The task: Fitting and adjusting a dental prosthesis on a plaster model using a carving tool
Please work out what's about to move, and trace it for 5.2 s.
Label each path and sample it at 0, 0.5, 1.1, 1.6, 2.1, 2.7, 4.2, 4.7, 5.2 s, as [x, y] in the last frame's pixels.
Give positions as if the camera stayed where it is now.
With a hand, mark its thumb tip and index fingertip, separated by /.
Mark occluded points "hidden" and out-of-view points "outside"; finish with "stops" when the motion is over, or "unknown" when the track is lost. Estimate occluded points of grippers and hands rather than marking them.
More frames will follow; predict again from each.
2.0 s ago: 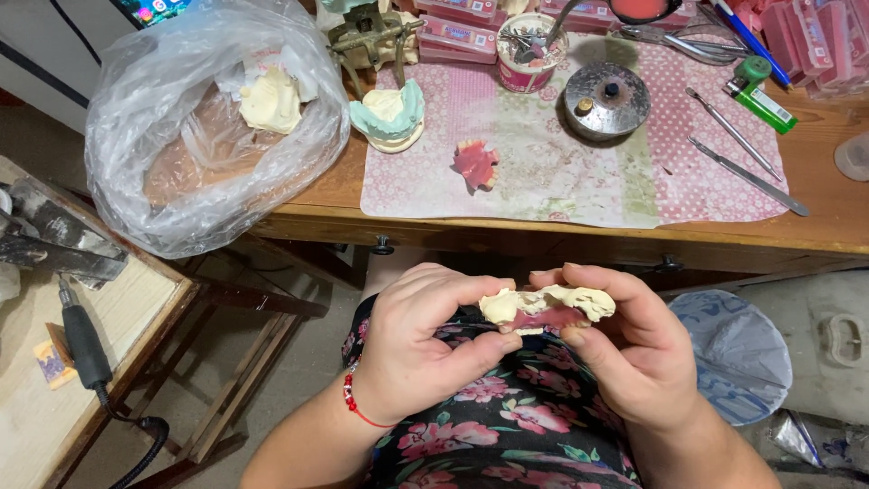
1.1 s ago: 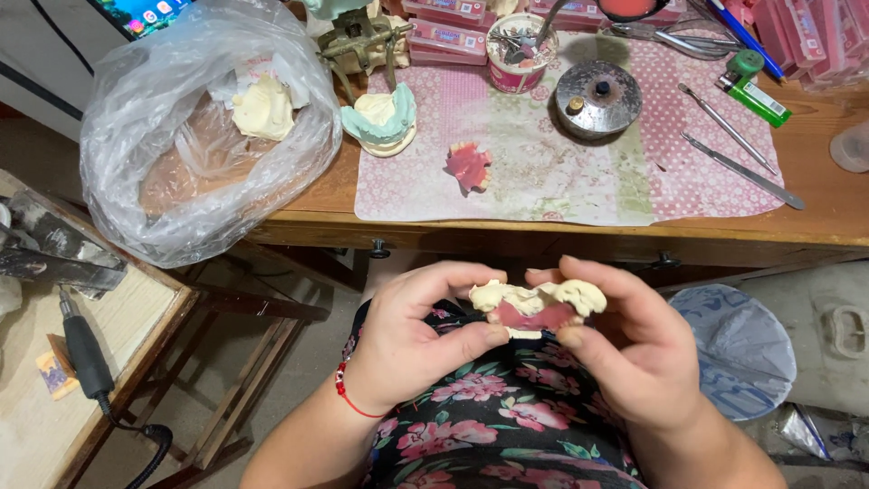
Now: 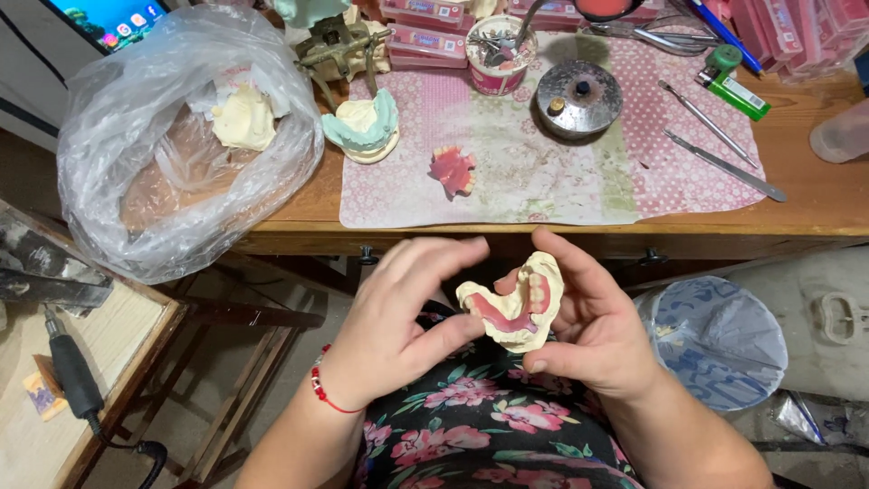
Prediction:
cream horseshoe-shaped lower plaster model: [516, 310] [537, 307] [541, 311] [538, 298] [521, 244] [192, 196] [134, 179] [226, 297] [312, 408]
pink U-shaped lower denture: [511, 316] [517, 313] [515, 321] [482, 261] [421, 180] stops
clear plastic bag: [190, 144] [190, 144] [190, 144] [190, 144] [190, 144] [214, 154] [102, 199] [140, 245] [271, 378]
left hand: [483, 323]/[482, 249] [492, 331]/[511, 306] [491, 322]/[514, 303] [459, 301]/[468, 275] [387, 207]/[388, 180] [142, 183]/[126, 140] outside outside [6, 454]/[145, 452]
right hand: [529, 366]/[543, 236] [534, 365]/[534, 239] [532, 374]/[545, 242] [548, 347]/[553, 228] [533, 294]/[567, 184] [224, 238]/[228, 194] [206, 164]/[221, 161] [282, 174]/[277, 184] [413, 331]/[450, 327]

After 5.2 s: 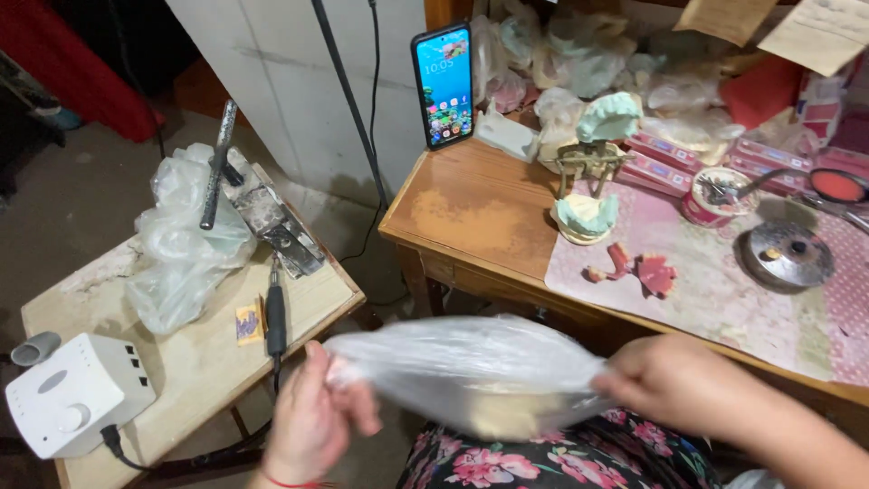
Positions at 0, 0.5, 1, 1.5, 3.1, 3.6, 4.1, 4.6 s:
pink U-shaped lower denture: [614, 266] [614, 266] [614, 266] [614, 266] [614, 266] [614, 266] [601, 270] [604, 229]
clear plastic bag: [468, 374] [576, 442] [673, 487] outside hidden hidden hidden hidden
left hand: [307, 345]/[373, 388] [579, 449]/[602, 433] [659, 454]/[647, 460] outside/[633, 475] outside outside [606, 301]/[616, 276] [602, 238]/[606, 226]
right hand: [593, 385]/[624, 396] [598, 446]/[572, 416] [673, 426]/[670, 418] outside/[663, 453] unknown

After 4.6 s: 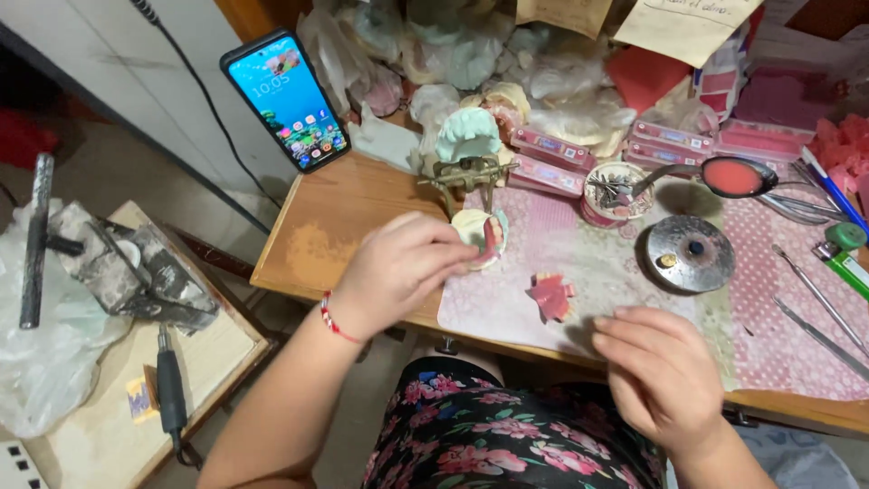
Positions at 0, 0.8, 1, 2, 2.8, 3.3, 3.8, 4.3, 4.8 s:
pink U-shaped lower denture: [486, 249] [490, 238] [485, 234] [485, 234] [512, 327] [554, 373] [571, 363] [567, 290] [555, 262]
pink upper denture plate: [550, 296] [552, 290] [556, 287] [366, 213] stops
brass articulator base with teal lower cast: [477, 235] [477, 235] [477, 235] [474, 233] [510, 306] [555, 356] [569, 342] [559, 297] [545, 285]
brass articulator arm with teal upper cast: [468, 137] [468, 137] [468, 137] [468, 137] [488, 210] [516, 323] [431, 180] [428, 189] [430, 193]
left hand: [470, 273]/[475, 257] [471, 270]/[477, 240] [489, 297]/[486, 238] [354, 204]/[358, 188] [513, 225]/[505, 167] [533, 359]/[524, 270] [445, 180]/[424, 153] [444, 198]/[411, 153] [540, 321]/[522, 265]
right hand: [610, 362]/[599, 342] [528, 317]/[560, 254] [536, 312]/[572, 257] [490, 279]/[501, 201] [562, 230]/[524, 219] [589, 256]/[537, 280] [639, 242]/[578, 269] [645, 220]/[606, 225] [630, 257]/[600, 233]

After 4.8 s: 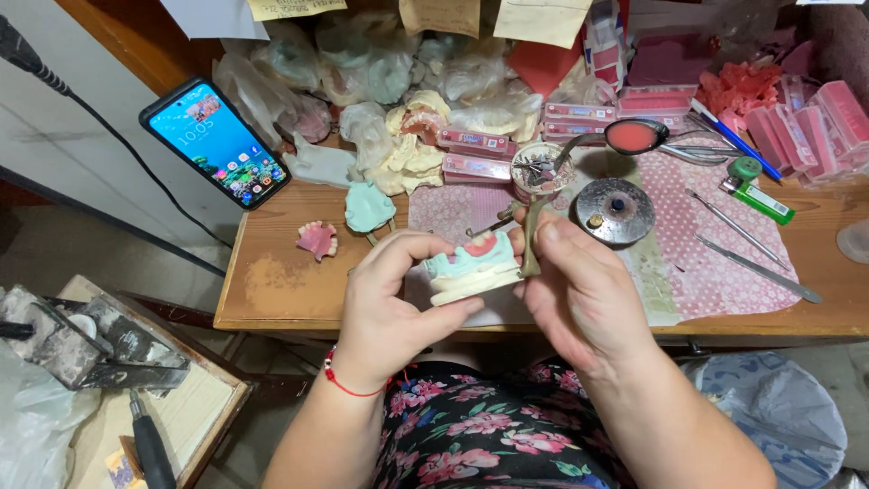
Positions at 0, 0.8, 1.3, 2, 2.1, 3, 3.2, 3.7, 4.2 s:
pink U-shaped lower denture: [479, 246] [469, 273] [468, 285] [467, 294] [472, 289] [493, 277] [493, 279] [492, 280] [489, 286]
brass articulator base with teal lower cast: [475, 268] [463, 297] [460, 306] [452, 313] [454, 308] [470, 268] [469, 265] [456, 256] [471, 261]
left hand: [479, 301]/[452, 254] [455, 339]/[444, 276] [452, 349]/[447, 286] [455, 356]/[443, 293] [471, 347]/[445, 292] [484, 300]/[488, 280] [490, 307]/[486, 283] [486, 307]/[483, 288] [468, 295]/[466, 288]
right hand: [545, 228]/[518, 212] [553, 348]/[572, 255] [548, 363]/[583, 266] [543, 347]/[567, 257] [540, 319]/[549, 237] [486, 321]/[494, 249] [491, 318]/[496, 251] [499, 315]/[493, 248] [491, 317]/[495, 247]

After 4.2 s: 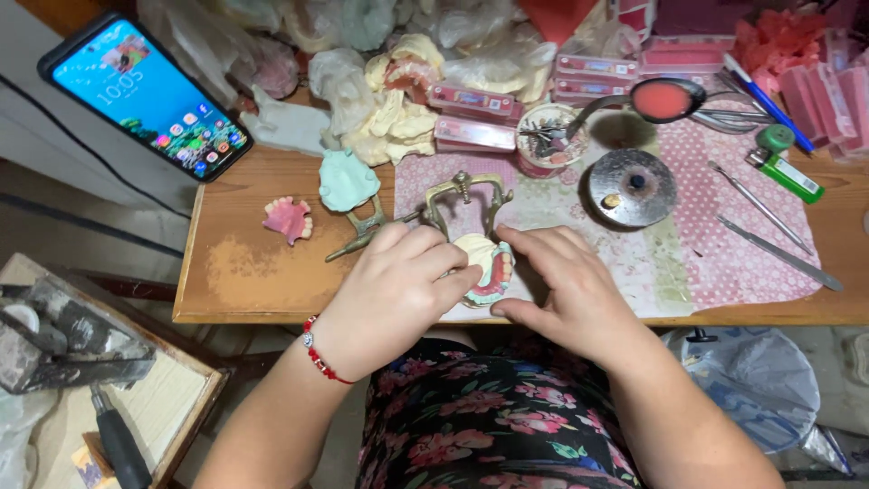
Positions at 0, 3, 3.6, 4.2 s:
pink U-shaped lower denture: [494, 280] [521, 195] [499, 205] [499, 205]
clear plastic bag: hidden hidden [759, 247] [789, 240]
cream upper plaster model: hidden hidden [813, 201] [850, 202]
brass articulator base with teal lower cast: [482, 266] [458, 194] stops
left hand: [469, 291]/[467, 282] [529, 223]/[538, 201] [644, 246]/[639, 192] [777, 262]/[777, 222]

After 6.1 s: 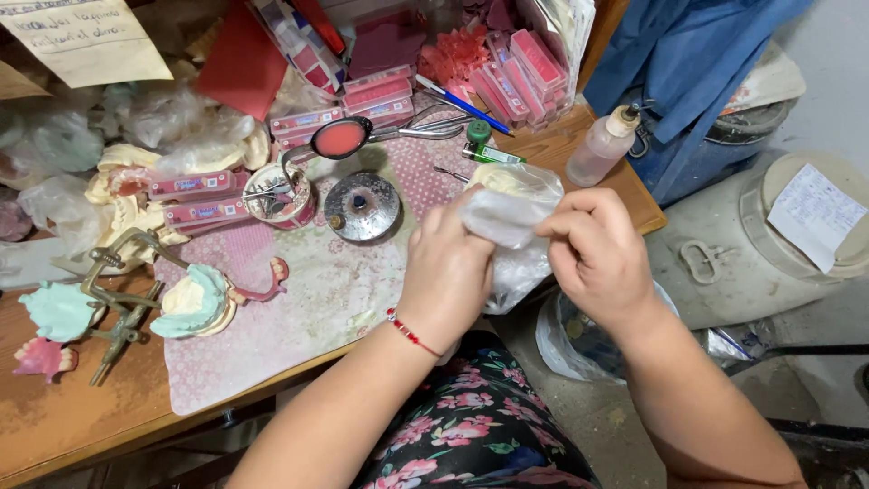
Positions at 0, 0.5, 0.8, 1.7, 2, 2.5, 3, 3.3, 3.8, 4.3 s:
cream horseshoe-shaped lower plaster model: hidden [496, 195] [485, 188] [485, 180] [483, 194] [482, 284] [345, 420] [325, 443] [294, 469] [289, 459]
clear plastic bag: [513, 231] [520, 221] [518, 214] [521, 217] [512, 211] stops
left hand: [493, 247]/[499, 235] [468, 240]/[460, 167] [462, 231]/[459, 190] [449, 204]/[457, 185] [453, 212]/[460, 191] [467, 374]/[440, 282] [309, 461]/[302, 404] outside/[274, 438] outside/[230, 472] [247, 485]/[245, 436]
right hand: [559, 227]/[541, 232] [552, 235]/[527, 230] [512, 205]/[497, 176] [507, 193]/[509, 152] [509, 200]/[511, 178] [500, 325]/[508, 313] [384, 437]/[389, 357] [366, 466]/[382, 375] [337, 485]/[354, 398] outside/[330, 391]

